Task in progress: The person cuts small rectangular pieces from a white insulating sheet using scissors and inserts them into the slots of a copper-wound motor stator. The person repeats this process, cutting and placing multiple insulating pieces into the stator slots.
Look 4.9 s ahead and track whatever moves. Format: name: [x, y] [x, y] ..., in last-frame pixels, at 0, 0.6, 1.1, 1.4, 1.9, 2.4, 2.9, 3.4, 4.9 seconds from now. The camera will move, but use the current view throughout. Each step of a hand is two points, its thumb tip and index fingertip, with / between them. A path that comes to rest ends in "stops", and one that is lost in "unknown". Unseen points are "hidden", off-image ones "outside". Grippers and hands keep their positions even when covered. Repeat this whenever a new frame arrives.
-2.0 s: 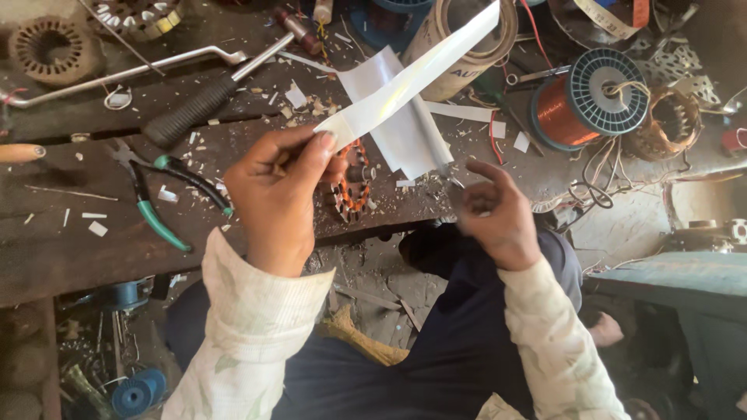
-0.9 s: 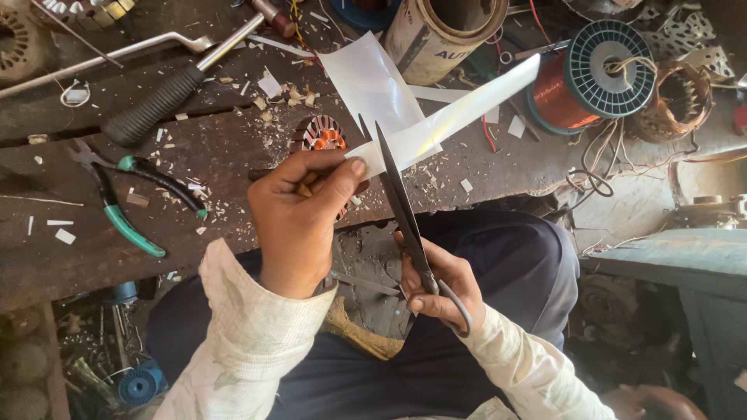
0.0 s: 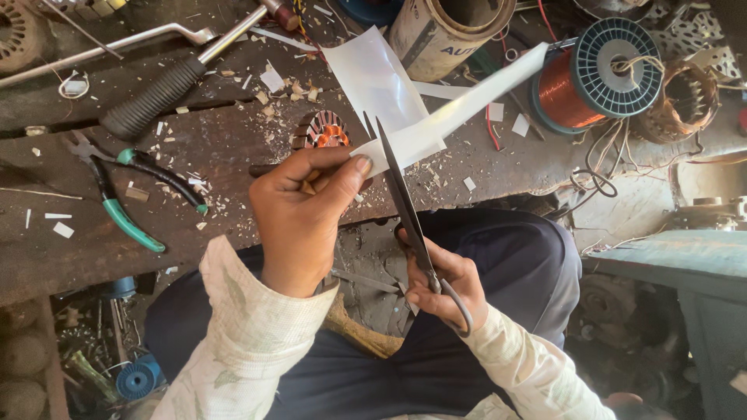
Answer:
large metal scissors: [417, 237] [444, 199] [417, 123] [418, 135] [354, 198] [364, 196] [364, 197] [363, 198] [370, 202]
long white insulating strip: [453, 114] [461, 129] stops
small white insulating piece: hidden [370, 159] [377, 183] [374, 183] [280, 137] [291, 144] [289, 145] stops
left hand: [360, 169]/[355, 154] [362, 168]/[358, 156] [373, 196]/[371, 184] [361, 192]/[362, 180] [271, 144]/[273, 135] [282, 150]/[285, 143] stops
right hand: [411, 302]/[404, 233] [418, 261]/[435, 193] [393, 191]/[404, 114] [395, 202]/[400, 133] [426, 274]/[352, 207] [401, 275]/[360, 214] [394, 273]/[363, 210] [392, 272]/[361, 212] [400, 273]/[369, 217]

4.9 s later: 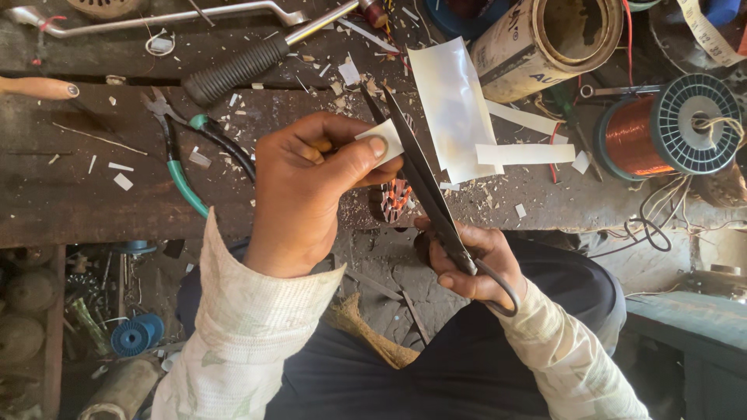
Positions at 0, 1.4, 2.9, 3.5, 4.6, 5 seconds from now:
large metal scissors: [437, 210] [457, 141] [464, 134] stops
small white insulating piece: [382, 142] [324, 136] [450, 255] [434, 265] [420, 266] [429, 256]
small white insulating piece: hidden [308, 137] [276, 177] stops
left hand: [375, 145]/[379, 139] [324, 147]/[308, 143] [447, 259]/[446, 251] [430, 259]/[419, 257] [416, 272]/[412, 263] [424, 270]/[422, 268]
right hand: [445, 285]/[422, 223] [461, 196]/[484, 138] [460, 263]/[472, 253] [430, 278]/[447, 254] [429, 272]/[441, 258] [431, 267]/[442, 252]

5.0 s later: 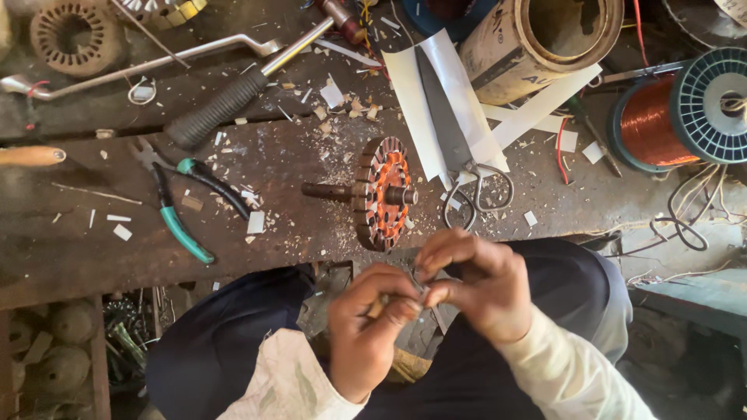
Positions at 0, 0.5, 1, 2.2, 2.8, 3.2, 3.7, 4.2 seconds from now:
small white insulating piece: [419, 286] [428, 293] [431, 281] [418, 286] [431, 285] [425, 283] [445, 305] [441, 300]
left hand: [416, 300]/[414, 297] [417, 293]/[412, 285] [431, 299]/[418, 274] [406, 282]/[408, 281] [423, 289]/[420, 277] [420, 280]/[419, 278] [435, 304]/[432, 302] [434, 295]/[431, 291]
right hand: [421, 300]/[431, 283] [424, 322]/[437, 296] [447, 286]/[455, 271] [425, 296]/[431, 284] [446, 287]/[448, 279] [434, 287]/[447, 279] [445, 299]/[451, 296] [442, 309]/[450, 302]

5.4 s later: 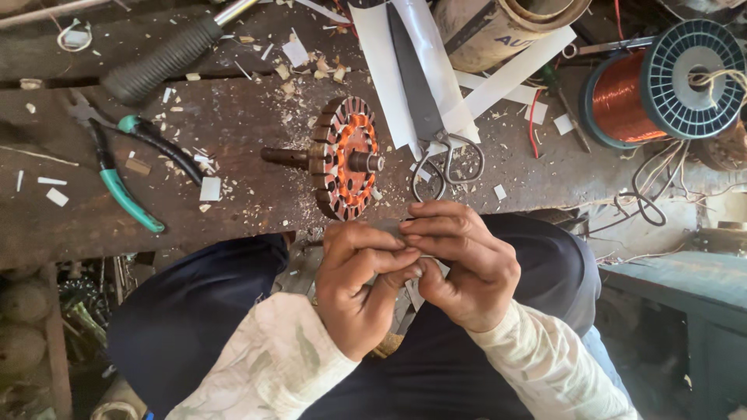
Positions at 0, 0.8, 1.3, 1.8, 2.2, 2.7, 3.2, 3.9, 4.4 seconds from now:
small white insulating piece: [418, 254] [424, 248] [412, 251] [402, 253] [395, 255] [395, 248] [413, 257] [404, 270] [395, 245]
left hand: [417, 264]/[411, 258] [416, 251]/[410, 249] [416, 274]/[422, 265] [397, 267]/[388, 261] [398, 261]/[379, 233] [401, 259]/[388, 234] [408, 261]/[403, 257] [395, 265]/[388, 267] [392, 252]/[385, 247]
right hand: [417, 255]/[413, 238] [497, 204]/[493, 198] [424, 280]/[430, 267] [442, 283]/[447, 265] [404, 253]/[407, 240] [406, 244]/[410, 236] [408, 253]/[410, 239] [474, 197]/[478, 191] [412, 241]/[408, 230]

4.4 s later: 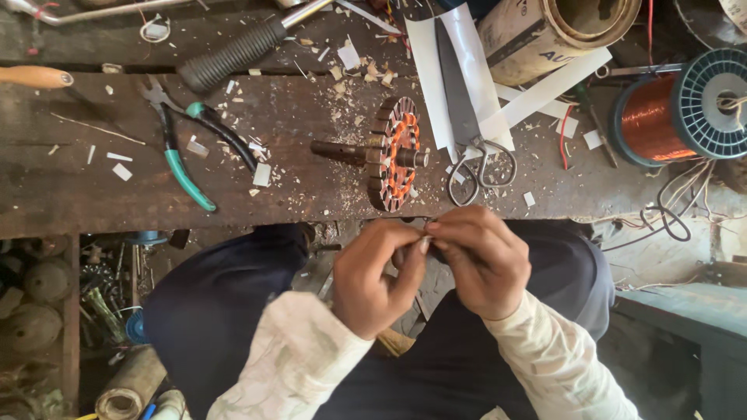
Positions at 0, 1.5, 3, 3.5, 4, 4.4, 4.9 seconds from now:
copper-wound stator on shaft: [394, 154] [385, 153] [385, 152] [383, 153] [386, 150] [386, 149] [405, 138]
left hand: [424, 243]/[418, 237] [379, 191]/[371, 168] [373, 178]/[377, 159] [373, 181]/[377, 165] [374, 190]/[373, 177] [377, 188]/[374, 170] [410, 172]/[406, 145]
right hand: [441, 235]/[439, 224] [417, 180]/[414, 166] [400, 180]/[408, 168] [386, 192]/[399, 175] [390, 196]/[406, 174] [389, 196]/[402, 178] [426, 175]/[450, 151]

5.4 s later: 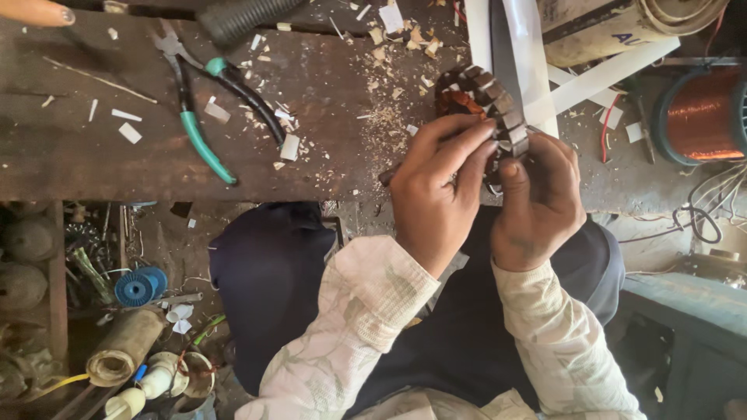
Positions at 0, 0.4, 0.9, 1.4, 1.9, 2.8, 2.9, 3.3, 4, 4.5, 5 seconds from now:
copper-wound stator on shaft: [484, 120] [491, 118] [479, 118] [475, 122] [475, 125] [468, 127] [461, 129] [452, 130] [431, 133] [426, 136] [427, 141]
left hand: [486, 143]/[487, 120] [487, 146]/[488, 120] [470, 144]/[471, 122] [470, 157]/[467, 128] [462, 158]/[464, 127] [453, 166]/[454, 136] [449, 166]/[447, 139] [438, 168]/[438, 144] [404, 183]/[403, 160] [401, 193]/[410, 184] [402, 198]/[401, 189]
right hand: [507, 159]/[525, 143] [490, 174]/[524, 136] [473, 170]/[508, 139] [468, 174]/[502, 149] [463, 175]/[502, 146] [454, 186]/[501, 154] [446, 188]/[496, 154] [444, 185]/[478, 160] [417, 188]/[460, 153] [410, 198]/[449, 147] [410, 201]/[447, 150]

